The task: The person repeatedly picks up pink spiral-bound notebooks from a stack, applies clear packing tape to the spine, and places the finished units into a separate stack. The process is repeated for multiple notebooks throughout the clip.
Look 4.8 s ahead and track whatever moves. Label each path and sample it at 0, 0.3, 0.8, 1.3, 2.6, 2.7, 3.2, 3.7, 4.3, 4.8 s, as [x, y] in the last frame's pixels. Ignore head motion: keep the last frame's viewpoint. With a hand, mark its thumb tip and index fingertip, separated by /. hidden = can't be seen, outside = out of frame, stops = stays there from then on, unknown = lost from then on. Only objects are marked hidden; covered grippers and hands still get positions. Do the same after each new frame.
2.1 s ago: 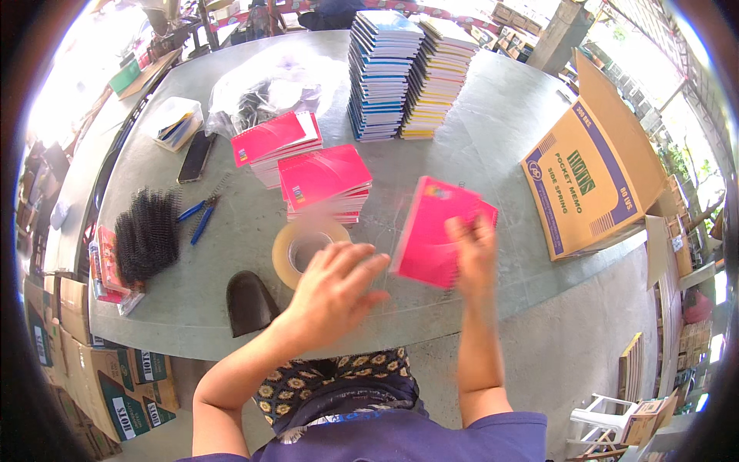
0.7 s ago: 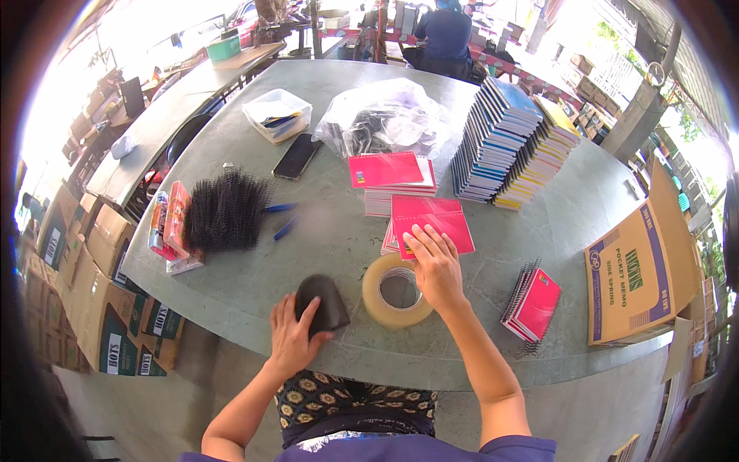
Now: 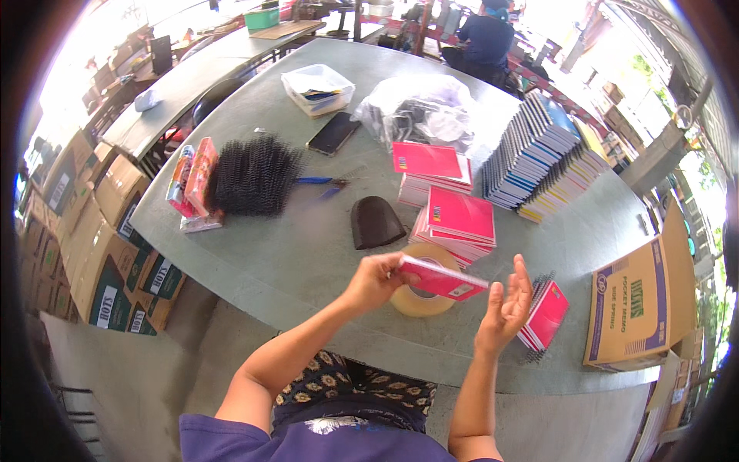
pink notebook: [443, 278] [436, 276] [421, 274] [426, 275] [420, 273] [422, 274] [439, 280] [429, 286] [455, 288] [439, 273]
dark brown rubber pad: [376, 223] [376, 223] [376, 223] [376, 223] [376, 223] [382, 222] [396, 256] [385, 260] [411, 306] [419, 323]
black spiral coil: [333, 191] [333, 191] [305, 169] [385, 272] [387, 259] [381, 257] hidden hidden [404, 234] [401, 244]
left hand: [419, 277]/[424, 268] [368, 236]/[376, 224] [315, 164]/[310, 145] [392, 275]/[390, 263] [395, 256]/[389, 229] [386, 231]/[375, 205] [368, 245]/[382, 219] [385, 273]/[405, 258] [435, 278]/[443, 262] [451, 294]/[459, 281]
right hand: [476, 281]/[491, 260] [427, 278]/[430, 270] [410, 271]/[421, 268] [416, 271]/[413, 260] [406, 273]/[415, 262] [407, 275]/[414, 265] [443, 284]/[443, 274] [436, 289]/[436, 279] [452, 286]/[451, 272] [457, 283]/[449, 272]

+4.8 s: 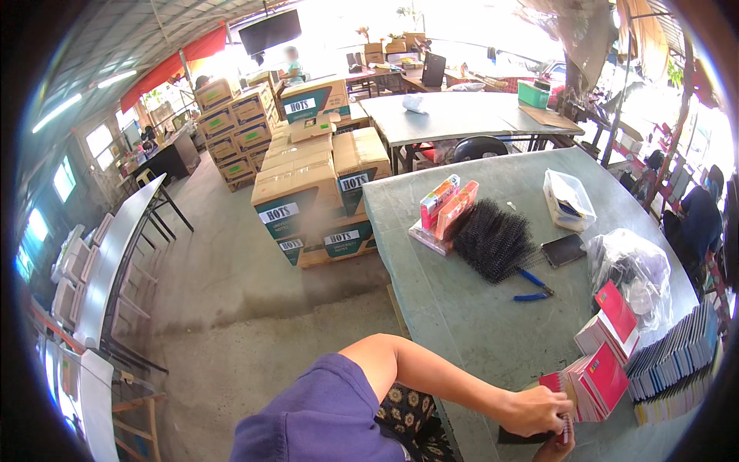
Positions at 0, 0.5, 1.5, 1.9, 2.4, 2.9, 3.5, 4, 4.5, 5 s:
pink notebook: [559, 410] [553, 405] [553, 396] [560, 402] [559, 410] hidden outside outside stops
pink notebook: [604, 377] [604, 377] [604, 377] [604, 377] [604, 377] [604, 377] [604, 377] [597, 395] [567, 418] [555, 418]
dark brown rubber pad: [524, 430] [473, 352] [496, 325] [496, 325] [496, 325] [496, 325] [496, 325] [562, 330] stops
black spiral coil: [554, 370] [547, 377] [554, 383] [556, 381] [558, 396] hidden outside outside stops
left hand: [557, 428]/[570, 423] [493, 336]/[499, 323] [553, 440]/[564, 437] [552, 438]/[559, 438] [549, 444]/[566, 441] [559, 444]/[585, 432] [490, 360]/[504, 333] [548, 351]/[559, 336] [555, 413]/[569, 405] [546, 421]/[550, 417]
right hand: [558, 428]/[561, 416] [566, 429]/[568, 413] [546, 435]/[551, 427] [549, 434]/[557, 425] [550, 439]/[556, 430] outside outside [573, 394]/[593, 375] [572, 447]/[584, 437] [568, 411]/[584, 407]

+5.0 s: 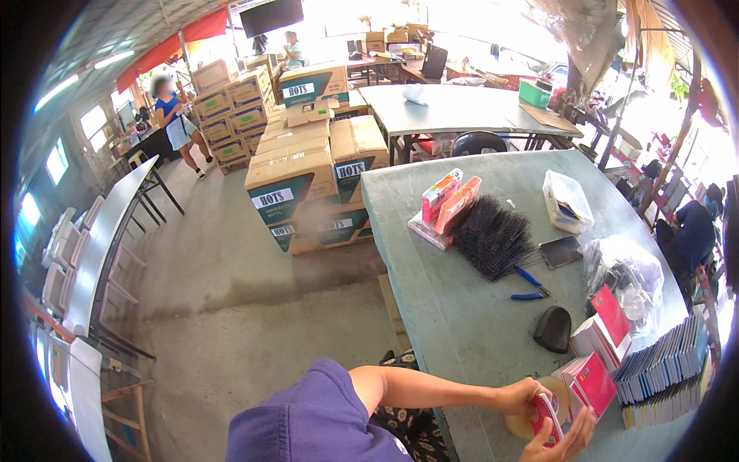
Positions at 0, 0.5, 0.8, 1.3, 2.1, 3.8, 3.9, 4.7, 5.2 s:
pink notebook: [547, 417] [542, 420] [544, 412] [540, 402] [540, 399] [544, 414] [544, 411] stops
black spiral coil: hidden [506, 269] [514, 275] [512, 276] [524, 374] [537, 384] [537, 377] [529, 363] [532, 365]
left hand: [538, 419]/[542, 416] [501, 290]/[504, 281] [507, 286]/[507, 282] [515, 286]/[508, 281] [525, 384]/[531, 375] [537, 378]/[534, 379] [537, 377]/[534, 377] [527, 356]/[524, 347] [532, 366]/[537, 348]
right hand: [563, 411]/[577, 407] [553, 409]/[559, 404] [556, 405]/[562, 401] [548, 395]/[554, 392] [548, 393]/[550, 388] [599, 436]/[627, 432] unknown

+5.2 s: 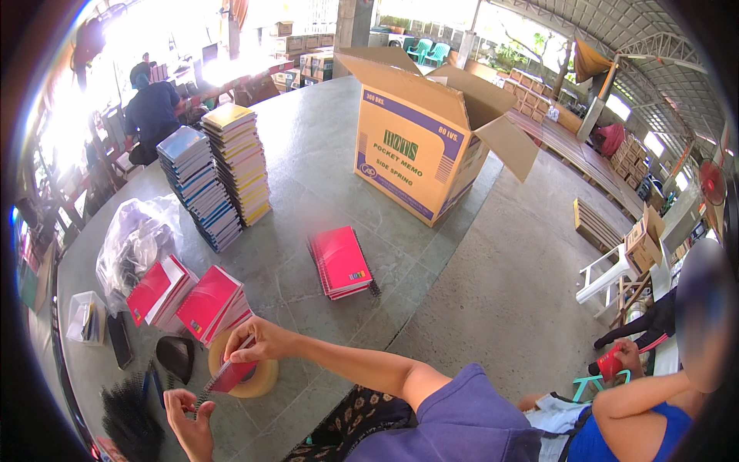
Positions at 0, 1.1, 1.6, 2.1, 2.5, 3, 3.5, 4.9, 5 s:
pink notebook: [233, 370] [225, 360] [225, 363] [227, 368] [238, 355] [226, 371] stops
dark brown rubber pad: [176, 357] hidden [232, 415] [243, 426] [230, 434] [230, 434] [230, 434] [244, 445] [226, 436]
black spiral coil: [204, 394] [191, 380] [192, 379] [193, 399] [198, 388] [201, 383] [206, 383] stops
right hand: [233, 361]/[229, 359] [231, 359]/[226, 348] [228, 357]/[224, 350] [232, 366]/[228, 359] [217, 374]/[216, 365] [221, 371]/[223, 365] [226, 317]/[218, 295] [233, 356]/[225, 349] [233, 358]/[225, 353]

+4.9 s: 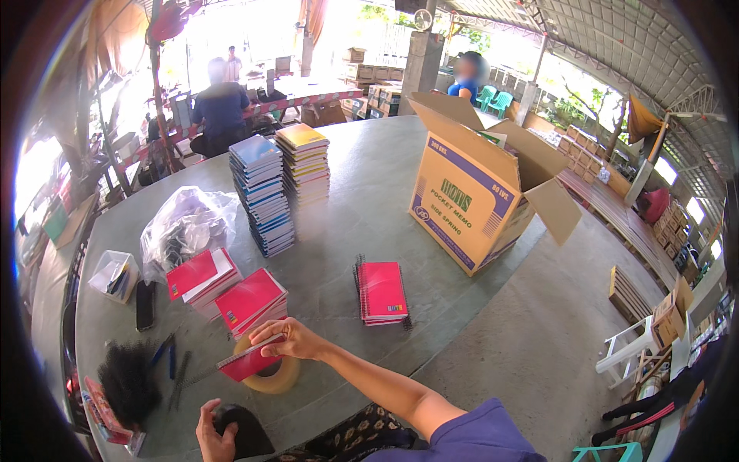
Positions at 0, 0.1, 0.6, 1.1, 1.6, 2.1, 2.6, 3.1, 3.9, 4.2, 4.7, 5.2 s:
pink notebook: [251, 359] [249, 361] [263, 358] [253, 363] [247, 361] [261, 358] [245, 355] [251, 357] [248, 363] [278, 359] [383, 281] [353, 302]
dark brown rubber pad: [242, 432] [232, 418] [261, 391] [295, 403] [245, 416] [249, 361] [284, 371] [232, 419] stops
black spiral coil: [231, 359] [228, 363] [247, 359] [245, 363] [246, 361] [271, 349] [245, 352] [261, 352] [238, 364] [270, 351] [363, 285] [348, 300]
left hand: [231, 429]/[216, 411] [216, 412]/[202, 398] [236, 380]/[228, 365] [281, 396]/[272, 379] [229, 402]/[217, 398] [238, 365]/[232, 347] [265, 365]/[262, 348] [245, 374]/[237, 359] [286, 358]/[283, 348] [256, 365]/[250, 354] [324, 380]/[315, 360] [274, 388]/[265, 373]
right hand: [261, 352]/[255, 344] [260, 354]/[254, 348] [263, 359]/[252, 350] [279, 364]/[266, 351] [276, 350]/[269, 343] [278, 350]/[270, 342] [285, 355]/[273, 345] [278, 352]/[269, 343] [287, 357]/[280, 352] [301, 341]/[297, 328] [390, 269]/[398, 253] [351, 271]/[352, 254]

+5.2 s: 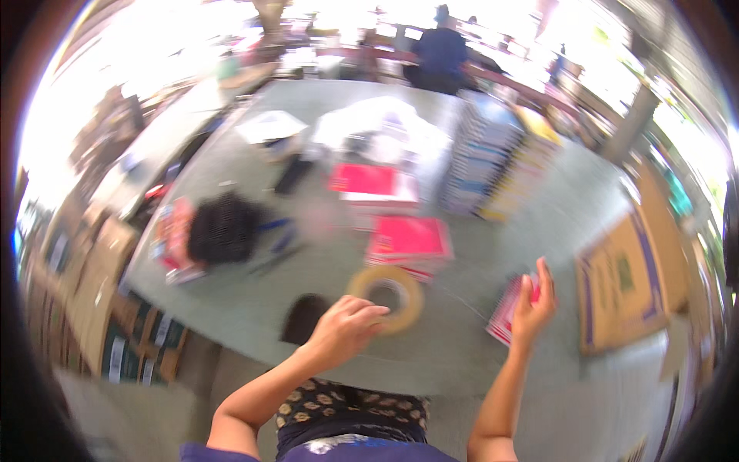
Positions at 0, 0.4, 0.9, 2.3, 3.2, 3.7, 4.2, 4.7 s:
pink notebook: [409, 239] [423, 243] [419, 239] [421, 290] [400, 302] [403, 297] [389, 296] [392, 300]
dark brown rubber pad: [306, 320] [326, 322] [341, 271] [332, 277] stops
black spiral coil: [277, 259] [277, 259] [277, 259] [277, 259] [297, 254] [291, 244] [352, 297] [354, 296]
left hand: [383, 329]/[388, 312] [314, 339]/[297, 313] [357, 297]/[344, 273] [411, 308]/[408, 291] [316, 274]/[307, 267] [305, 253]/[297, 245] [354, 297]/[355, 291] [358, 294]/[357, 300]
right hand: [522, 282]/[533, 268] [412, 258]/[413, 240] [409, 261]/[415, 237] [420, 280]/[420, 274] [408, 302]/[406, 295] [403, 295]/[401, 286] [390, 292]/[387, 281] [394, 298]/[381, 284]

